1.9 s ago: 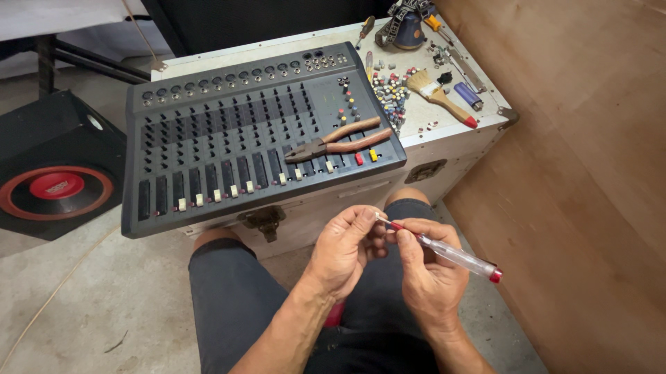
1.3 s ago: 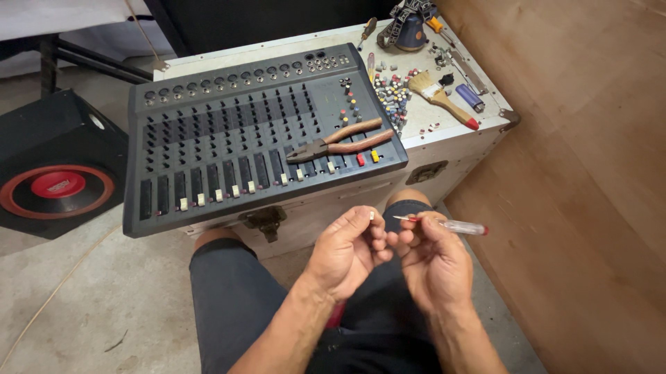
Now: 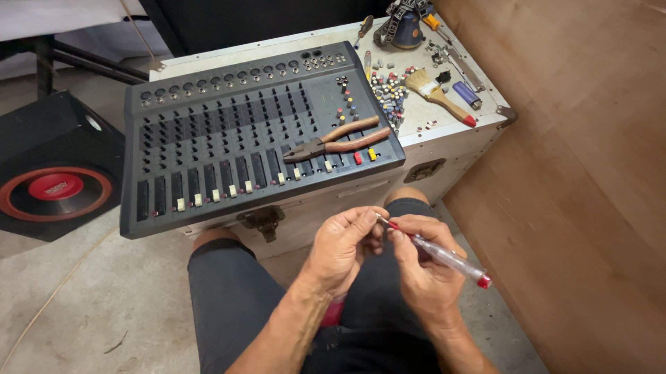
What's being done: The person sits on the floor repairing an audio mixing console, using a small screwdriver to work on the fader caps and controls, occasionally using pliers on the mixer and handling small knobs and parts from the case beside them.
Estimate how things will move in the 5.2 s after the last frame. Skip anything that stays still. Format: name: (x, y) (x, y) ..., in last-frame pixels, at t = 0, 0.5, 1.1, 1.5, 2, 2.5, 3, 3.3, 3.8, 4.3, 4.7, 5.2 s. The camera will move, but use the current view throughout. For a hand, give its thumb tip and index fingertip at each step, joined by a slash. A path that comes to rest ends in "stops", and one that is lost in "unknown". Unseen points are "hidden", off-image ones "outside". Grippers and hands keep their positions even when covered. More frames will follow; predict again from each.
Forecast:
clear and red tester screwdriver: (435, 250) (429, 260) (423, 257) (412, 229) (385, 223) (380, 226) (389, 210) (387, 212) (414, 208) (411, 210) (407, 210) (404, 221)
small white button cap: (378, 216) (376, 214) (369, 209) (351, 199) (331, 191) (326, 192) (305, 182) (323, 182) (379, 165) (370, 168) (364, 174) (358, 186)
left hand: (369, 214)/(383, 216) (364, 208)/(383, 214) (362, 210)/(377, 206) (346, 201)/(358, 195) (324, 193)/(338, 187) (320, 192)/(333, 188) (305, 190)/(306, 175) (324, 190)/(327, 178) (371, 166)/(378, 160) (361, 167)/(373, 164) (356, 172)/(369, 170) (353, 183)/(363, 186)
right hand: (399, 235)/(403, 227) (394, 238)/(400, 230) (407, 243)/(411, 231) (422, 236)/(426, 223) (397, 237)/(398, 227) (398, 231)/(389, 230) (413, 222)/(404, 219) (407, 222)/(399, 216) (424, 221)/(423, 209) (423, 225)/(424, 210) (418, 226)/(420, 210) (415, 236)/(415, 220)

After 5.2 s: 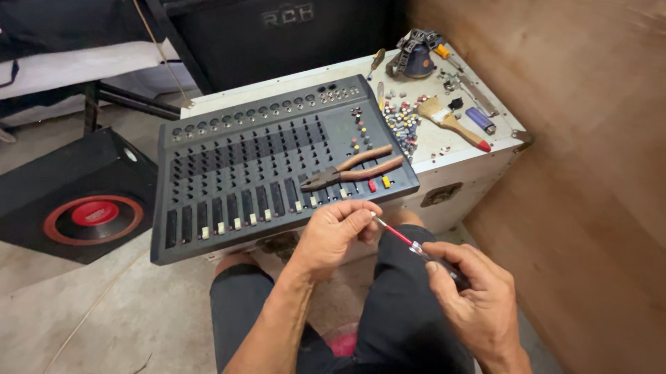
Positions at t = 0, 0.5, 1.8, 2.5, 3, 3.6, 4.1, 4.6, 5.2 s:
clear and red tester screwdriver: (418, 249) (415, 253) (394, 264) (457, 221) (460, 200) (455, 183) (445, 171) (442, 156) (430, 140)
pliers with brown handles: (346, 171) (346, 171) (346, 171) (346, 171) (346, 171) (346, 171) (346, 171) (346, 171) (362, 165)
small white button cap: (373, 214) (367, 217) (364, 235) hidden hidden hidden hidden hidden hidden
left hand: (367, 211)/(377, 213) (357, 212)/(372, 216) (360, 227)/(368, 232) (395, 187)/(398, 185) (425, 160)/(424, 157) (423, 160)/(424, 165) (428, 153)/(428, 157) (431, 151)/(432, 151) (370, 163)/(369, 158)
right hand: (430, 265)/(429, 248) (428, 268)/(428, 251) (397, 269)/(384, 275) (458, 222)/(449, 213) (456, 204)/(450, 200) (451, 190)/(455, 182) (441, 175)/(444, 174) (440, 159)/(447, 157) (394, 165)/(397, 142)

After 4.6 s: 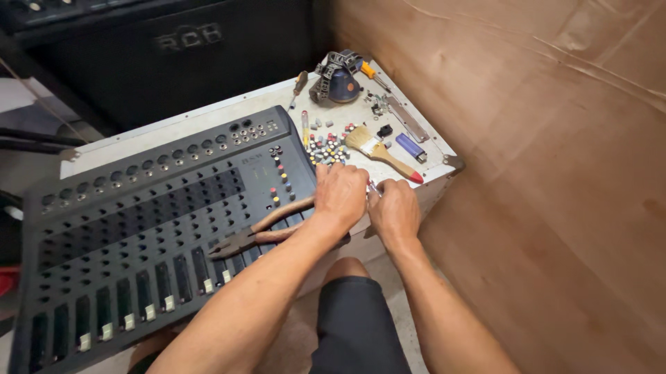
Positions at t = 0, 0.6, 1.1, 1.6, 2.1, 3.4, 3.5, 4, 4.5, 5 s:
clear and red tester screwdriver: (375, 190) (355, 188) stops
pliers with brown handles: (261, 234) (280, 224) (274, 219) (275, 220) (289, 215) (171, 255) (162, 259) (169, 250) (183, 234) (268, 249)
small white button cap: hidden hidden hidden hidden hidden hidden hidden hidden (181, 272) (223, 256)
left hand: (362, 187)/(363, 186) (290, 218)/(288, 213) (258, 263)/(251, 256) (285, 260)/(275, 244) (317, 264)/(299, 242) (273, 294)/(211, 277) (270, 294)/(205, 277) (270, 289)/(217, 271) (243, 271)/(229, 258) (222, 262)/(221, 248)
right hand: (374, 193)/(381, 189) (318, 217)/(317, 191) (317, 224)/(296, 212) (307, 218)/(298, 206) (322, 212)/(323, 209) (217, 245)/(215, 224) (205, 249)/(193, 226) (205, 238)/(206, 219) (215, 215)/(205, 232) (292, 250)/(282, 244)

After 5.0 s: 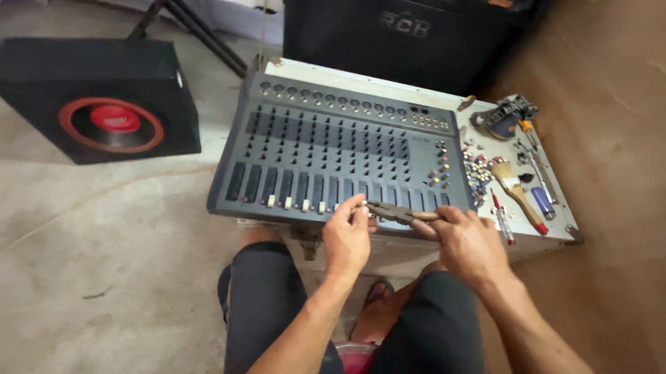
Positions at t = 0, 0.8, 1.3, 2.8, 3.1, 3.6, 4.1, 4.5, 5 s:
clear and red tester screwdriver: (502, 216) (502, 216) (502, 216) (503, 219) (517, 227) (500, 266) (478, 307) (496, 319) (522, 361)
pliers with brown handles: (418, 218) (400, 195) (386, 190) (381, 194) stops
small white button cap: (365, 204) hidden hidden hidden hidden hidden (419, 262) (425, 266) (454, 294)
left hand: (365, 207)/(364, 197) (358, 194)/(358, 192) (362, 197)/(363, 194) (443, 239)/(445, 237) (440, 241)/(440, 237) (420, 246)/(421, 239) (416, 264)/(417, 255) (420, 268)/(425, 260) (448, 292)/(447, 284)
right hand: (433, 230)/(420, 221) (409, 208)/(391, 195) (401, 211)/(392, 193) (502, 222)/(502, 231) (518, 232)/(509, 237) (516, 291)/(507, 283) (506, 329)/(502, 322) (524, 337)/(525, 333) (489, 335)/(485, 322)

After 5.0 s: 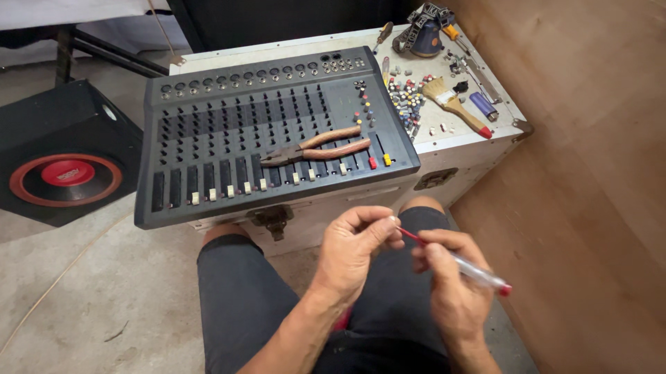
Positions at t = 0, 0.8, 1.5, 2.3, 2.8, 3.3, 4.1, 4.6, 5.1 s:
clear and red tester screwdriver: (456, 261) (466, 265) (458, 242) (469, 247) (469, 203) (452, 152) (294, 176) (292, 211) (310, 208)
pliers with brown handles: (309, 151) (309, 151) (309, 151) (309, 151) (309, 151) (309, 151) (311, 148) (320, 148) (334, 140)
left hand: (386, 221)/(387, 213) (392, 228)/(395, 219) (390, 248)/(399, 244) (311, 231)/(316, 225) (385, 197)/(390, 201) (390, 178)/(391, 179) (287, 154)/(304, 157) (293, 190)/(307, 193) (308, 188)/(322, 191)
right hand: (436, 248)/(432, 237) (451, 254)/(446, 242) (450, 237)/(440, 231) (461, 237)/(455, 234) (461, 192)/(463, 188) (450, 144)/(447, 147) (345, 172)/(318, 152) (342, 159)/(334, 149) (358, 144)/(346, 138)

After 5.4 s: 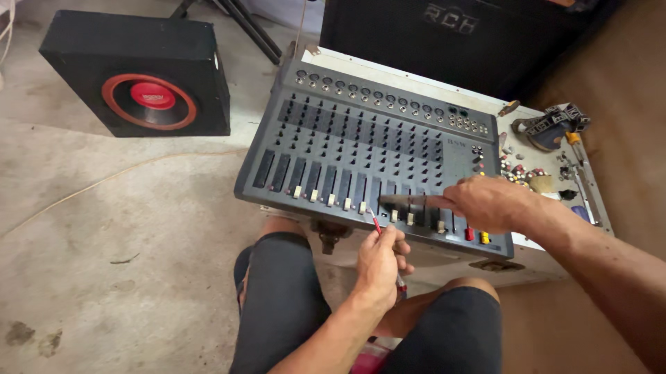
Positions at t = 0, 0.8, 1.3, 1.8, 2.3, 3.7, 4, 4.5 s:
clear and red tester screwdriver: (387, 250) (390, 252) (391, 252) (391, 250) (389, 249) (363, 206) (342, 203) (373, 268)
pliers with brown handles: (435, 202) (423, 184) (414, 178) (408, 178) (407, 177) (428, 200) (416, 196) (413, 197)
left hand: (390, 228)/(400, 237) (380, 222)/(396, 223) (382, 225)/(396, 224) (383, 228)/(393, 215) (384, 227)/(392, 215) (373, 182)/(376, 196) (349, 181)/(352, 188) (383, 247)/(381, 251)
right hand: (461, 212)/(448, 205) (435, 195)/(424, 189) (436, 190)/(417, 187) (427, 196)/(428, 178) (429, 190)/(425, 171) (444, 213)/(442, 205) (433, 225)/(428, 207) (427, 225)/(431, 209)

